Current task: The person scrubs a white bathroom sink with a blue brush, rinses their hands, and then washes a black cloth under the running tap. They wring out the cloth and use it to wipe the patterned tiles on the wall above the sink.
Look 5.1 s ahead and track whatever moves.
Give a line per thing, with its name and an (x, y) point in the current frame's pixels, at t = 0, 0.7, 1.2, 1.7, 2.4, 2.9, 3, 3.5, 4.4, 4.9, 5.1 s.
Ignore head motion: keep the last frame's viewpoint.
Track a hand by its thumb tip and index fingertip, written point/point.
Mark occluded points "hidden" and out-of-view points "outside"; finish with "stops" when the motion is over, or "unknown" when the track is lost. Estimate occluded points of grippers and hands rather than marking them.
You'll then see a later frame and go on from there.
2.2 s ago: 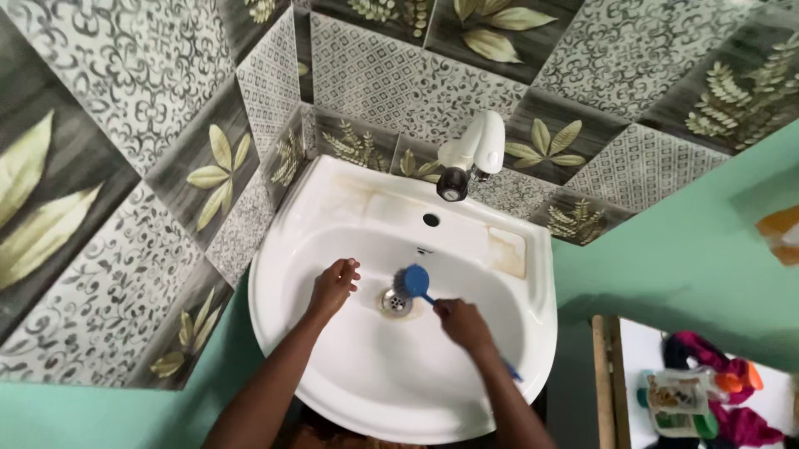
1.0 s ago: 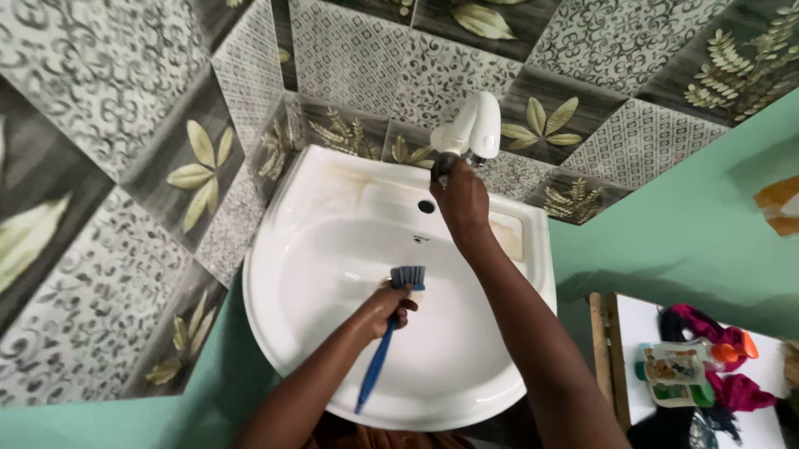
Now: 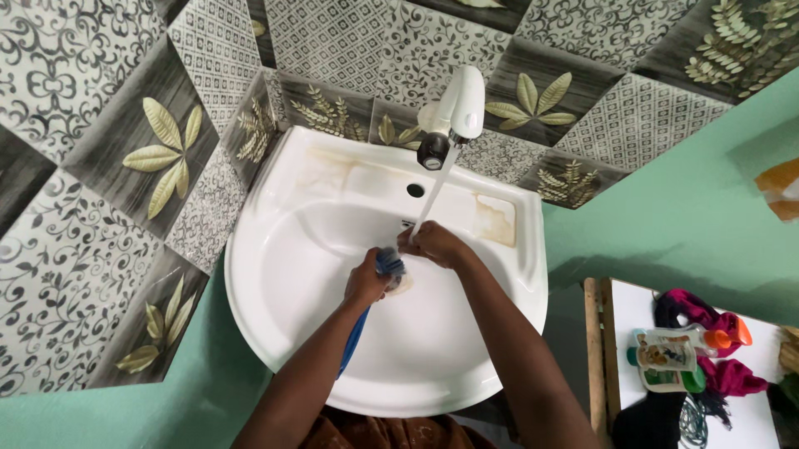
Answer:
blue scrub brush: (388, 264) (386, 262) (384, 263) (389, 270) (399, 275) (374, 277) (373, 283) (374, 230) (356, 250) (359, 250) (369, 279)
left hand: (391, 277)/(381, 251) (390, 271)/(378, 257) (371, 257)/(376, 271) (387, 284)/(384, 271) (392, 289)/(397, 259) (368, 286)/(359, 257) (374, 290)/(353, 267) (319, 257)/(323, 252) (331, 239)/(336, 245) (319, 236)/(331, 242) (330, 244)/(335, 254)
right hand: (410, 243)/(401, 242) (408, 240)/(401, 242) (409, 235)/(403, 238) (436, 190)/(430, 183) (413, 154)/(438, 137) (395, 273)/(389, 270) (381, 295)/(368, 301) (411, 276)/(399, 258) (395, 294)/(379, 279) (393, 301)/(379, 287) (396, 307)/(387, 293)

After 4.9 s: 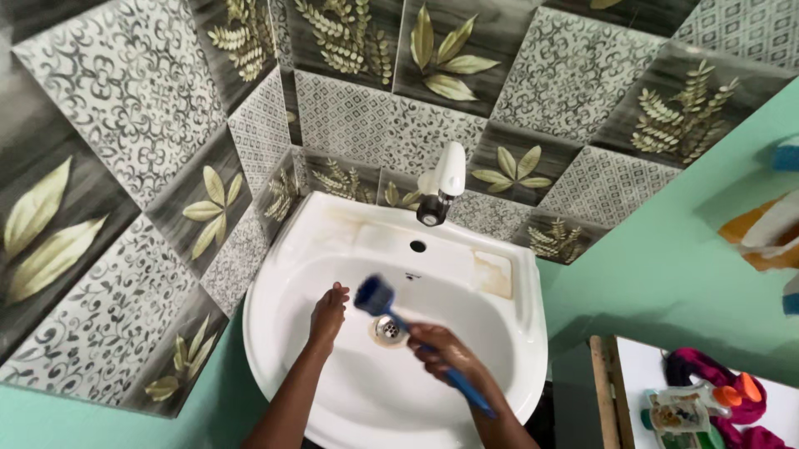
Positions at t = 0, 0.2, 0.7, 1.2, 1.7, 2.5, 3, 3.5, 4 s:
blue scrub brush: (376, 297) (385, 325) (368, 308) (377, 292) (389, 320) (379, 296) (405, 233) (444, 220) (416, 222)
left hand: (337, 284)/(347, 290) (348, 292)/(351, 302) (339, 288)/(348, 295) (340, 280)/(353, 294) (363, 283)/(377, 303) (361, 263)/(368, 287) (420, 256)/(417, 220) (446, 229)/(448, 208) (426, 277)/(436, 258)
right hand: (410, 345)/(395, 333) (413, 352)/(403, 338) (417, 344)/(401, 330) (421, 332)/(405, 319) (409, 353)/(400, 341) (407, 343)/(400, 316) (406, 244)/(407, 220) (429, 236)/(425, 232) (456, 291)/(453, 281)

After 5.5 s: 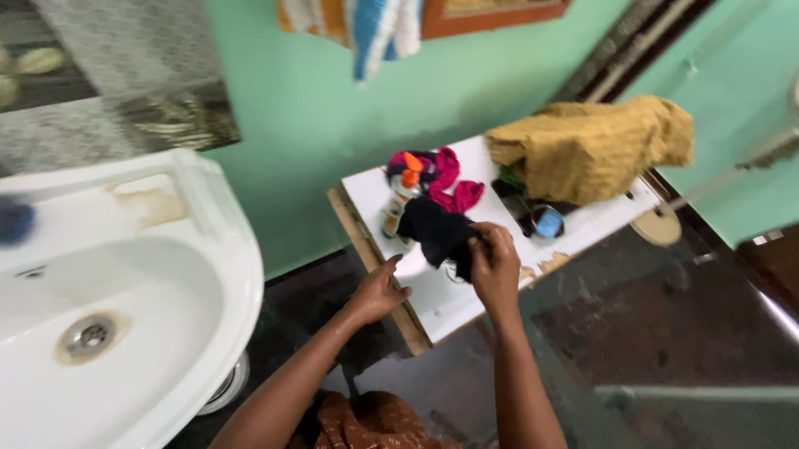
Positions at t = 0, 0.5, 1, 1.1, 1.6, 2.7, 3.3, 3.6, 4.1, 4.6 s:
black cloth: (442, 234) outside outside outside (7, 340) (29, 302) (20, 306) (27, 305) (35, 300) (11, 291)
left hand: (407, 289)/(398, 253) outside/(9, 254) outside outside (17, 307)/(22, 296) (1, 295)/(31, 288) (9, 290)/(44, 285) (8, 282)/(34, 279) (48, 283)/(56, 276) (18, 273)/(7, 267)
right hand: (473, 240)/(474, 230) (103, 249)/(110, 241) outside outside (31, 267)/(34, 260) (63, 256)/(80, 259) (38, 276)/(42, 288) (47, 266)/(47, 282) (34, 266)/(43, 264) (49, 258)/(42, 268)

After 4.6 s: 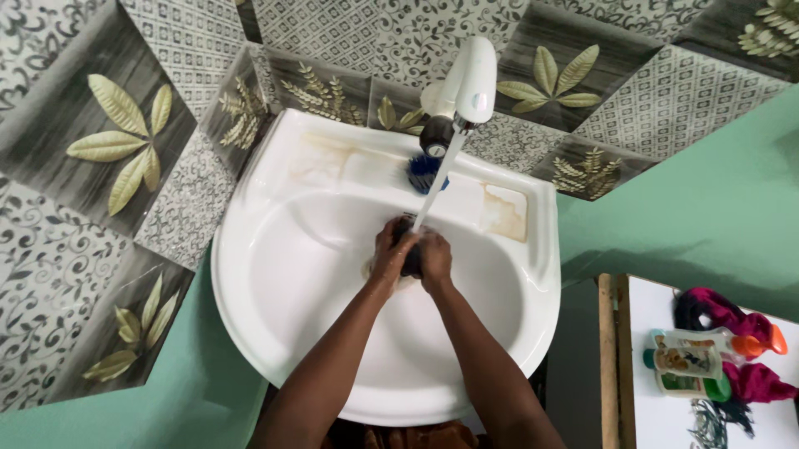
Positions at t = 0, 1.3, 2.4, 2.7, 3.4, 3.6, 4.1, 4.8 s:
black cloth: (409, 249) (388, 262) (406, 286) (404, 287) (434, 259) (443, 243) (408, 269) (412, 279)
left hand: (416, 236)/(406, 221) (416, 237)/(413, 238) (398, 234)/(409, 243) (403, 235)/(410, 248) (408, 270)/(402, 251) (401, 248)/(397, 238) (398, 217)/(403, 222) (399, 232)/(409, 240)
right hand: (428, 230)/(415, 231) (425, 251)/(429, 239) (412, 243)/(420, 235) (412, 238)/(417, 236) (489, 214)/(472, 221) (501, 212)/(483, 207) (423, 222)/(422, 217) (384, 244)/(383, 245)

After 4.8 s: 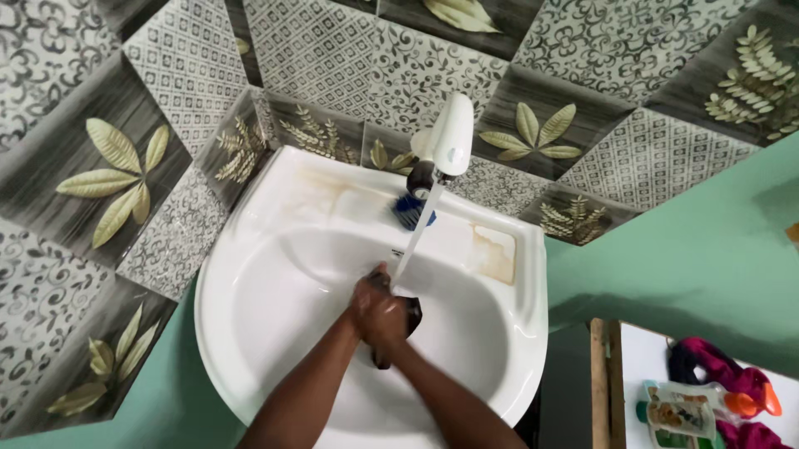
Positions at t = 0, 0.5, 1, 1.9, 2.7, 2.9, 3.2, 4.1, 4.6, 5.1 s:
black cloth: (397, 319) (382, 322) (425, 280) (386, 290) (414, 285) (398, 288) (396, 289) (389, 302) (396, 303) (404, 301)
left hand: (386, 271)/(396, 279) (392, 265)/(395, 270) (409, 301)/(405, 287) (385, 268)/(398, 270) (389, 288)/(390, 272) (399, 270)/(414, 277) (410, 271)/(412, 276) (388, 261)/(404, 275) (393, 259)/(393, 279) (406, 284)/(405, 263)
right hand: (369, 284)/(369, 285) (389, 293)/(402, 264) (457, 261)/(443, 256) (404, 277)/(390, 271) (434, 270)/(423, 268) (407, 284)/(411, 265) (393, 317)/(402, 285) (398, 277)/(398, 286) (412, 282)/(413, 287) (441, 262)/(429, 268)

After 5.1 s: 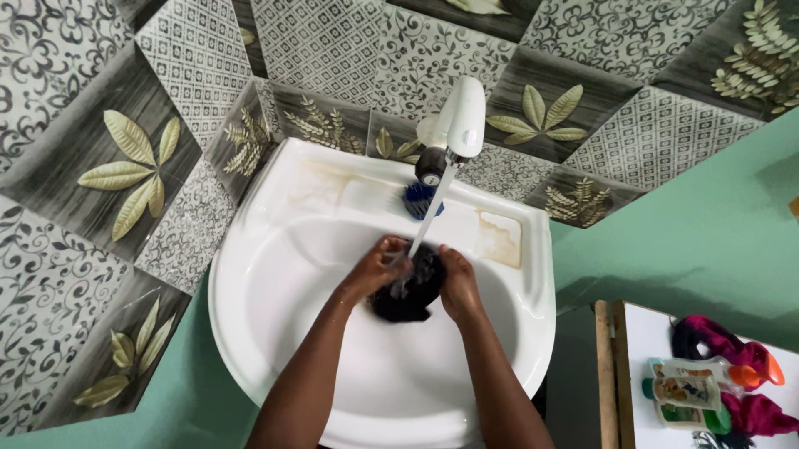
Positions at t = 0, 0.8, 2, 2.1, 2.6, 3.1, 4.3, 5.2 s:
black cloth: (408, 287) (397, 285) (410, 299) (416, 294) (400, 283) (425, 268) (401, 306) (428, 298)
left hand: (410, 270)/(408, 249) (404, 267)/(399, 253) (419, 269)/(423, 276) (422, 265)/(425, 268) (399, 252)/(407, 261) (389, 234)/(418, 239) (421, 263)/(424, 261) (429, 227)/(434, 268)
right hand: (444, 247)/(432, 254) (431, 213)/(443, 188) (426, 279)/(410, 274) (410, 290)/(411, 273) (386, 298)/(418, 244) (412, 286)/(415, 277) (385, 279)/(389, 286) (444, 308)/(411, 295)

